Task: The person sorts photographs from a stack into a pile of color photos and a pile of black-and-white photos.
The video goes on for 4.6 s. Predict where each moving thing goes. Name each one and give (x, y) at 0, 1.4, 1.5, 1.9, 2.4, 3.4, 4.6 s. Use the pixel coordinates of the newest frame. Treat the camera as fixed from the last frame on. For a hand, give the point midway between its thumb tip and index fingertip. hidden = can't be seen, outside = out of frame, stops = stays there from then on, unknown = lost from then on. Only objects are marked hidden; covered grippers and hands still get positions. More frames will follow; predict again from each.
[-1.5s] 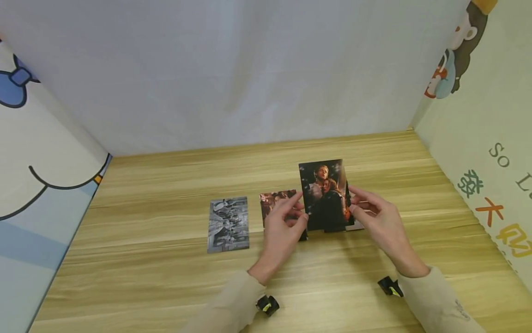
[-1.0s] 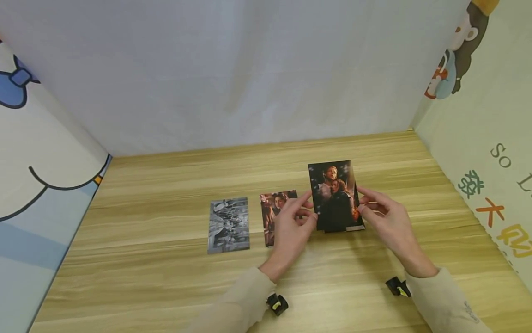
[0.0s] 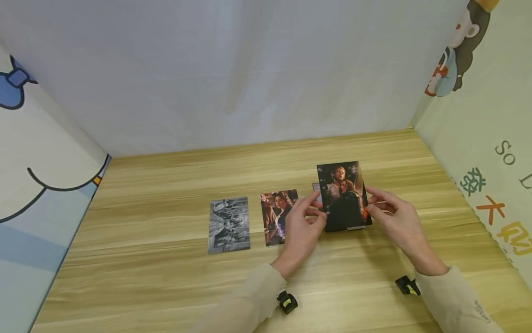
right hand: (358, 195) (357, 197) (357, 197) (355, 199) (354, 202) (352, 205) (353, 199)

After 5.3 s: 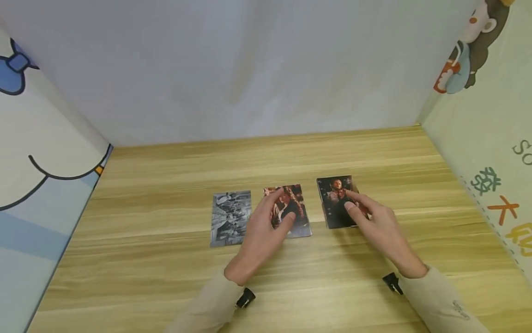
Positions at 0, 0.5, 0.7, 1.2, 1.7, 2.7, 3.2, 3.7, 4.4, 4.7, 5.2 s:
left hand: (285, 198) (269, 206) (267, 207) (270, 213) (271, 217) (276, 219) (276, 218) (270, 213) (267, 211) (265, 211) (262, 209)
right hand: (339, 196) (318, 202) (313, 204) (303, 207) (298, 210) (295, 215) (295, 214) (299, 211) (304, 210) (305, 209) (306, 205)

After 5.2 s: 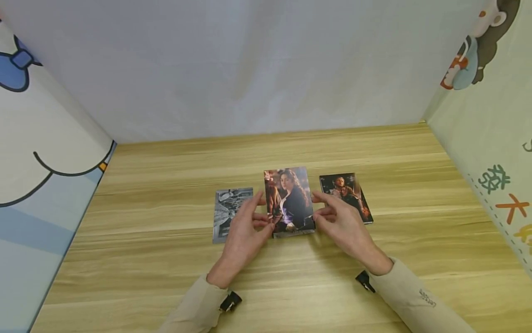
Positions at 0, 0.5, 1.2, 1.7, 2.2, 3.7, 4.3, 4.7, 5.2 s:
color photo of a woman: (288, 199) (289, 196) (295, 195) (306, 191) (318, 186) (342, 182) (347, 182) stops
left hand: (264, 206) (266, 207) (272, 203) (280, 200) (291, 196) (314, 192) (318, 191) stops
right hand: (308, 203) (309, 202) (315, 200) (324, 196) (336, 193) (359, 187) (364, 187) stops

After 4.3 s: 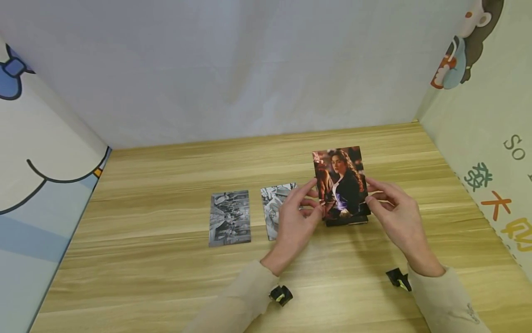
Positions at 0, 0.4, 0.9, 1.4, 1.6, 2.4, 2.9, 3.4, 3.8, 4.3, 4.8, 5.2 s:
color photo of a woman: (341, 182) (342, 183) (344, 184) (344, 184) (344, 184) (346, 184) (346, 185) (346, 186) (346, 188) (344, 189) stops

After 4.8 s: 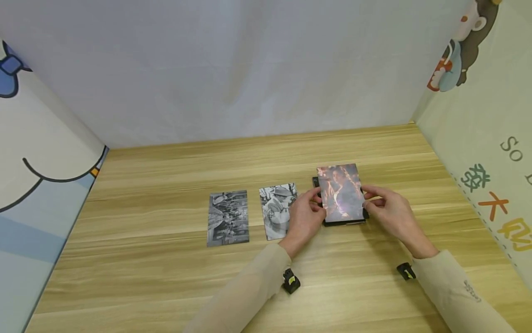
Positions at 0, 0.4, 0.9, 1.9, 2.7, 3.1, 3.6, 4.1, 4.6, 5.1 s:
left hand: (315, 198) (315, 199) (316, 200) (316, 201) (316, 194) (302, 189) (280, 193) (268, 201) (270, 209) (271, 212)
right hand: (354, 193) (354, 195) (351, 197) (350, 197) (350, 190) (342, 191) (326, 197) (309, 203) (299, 205) (292, 209)

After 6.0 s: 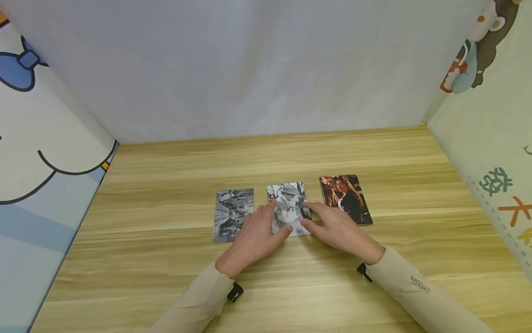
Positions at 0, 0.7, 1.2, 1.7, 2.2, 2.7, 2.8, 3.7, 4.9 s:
black-and-white photo of a man in a hat: (289, 208) (290, 199) (292, 200) (290, 198) (284, 196) (277, 195) (277, 195) (269, 195) (249, 202)
left hand: (278, 209) (273, 201) (268, 204) (265, 203) (257, 203) (253, 205) (253, 205) (244, 203) (226, 208)
right hand: (297, 209) (302, 204) (306, 205) (306, 202) (301, 200) (296, 201) (296, 201) (289, 201) (270, 208)

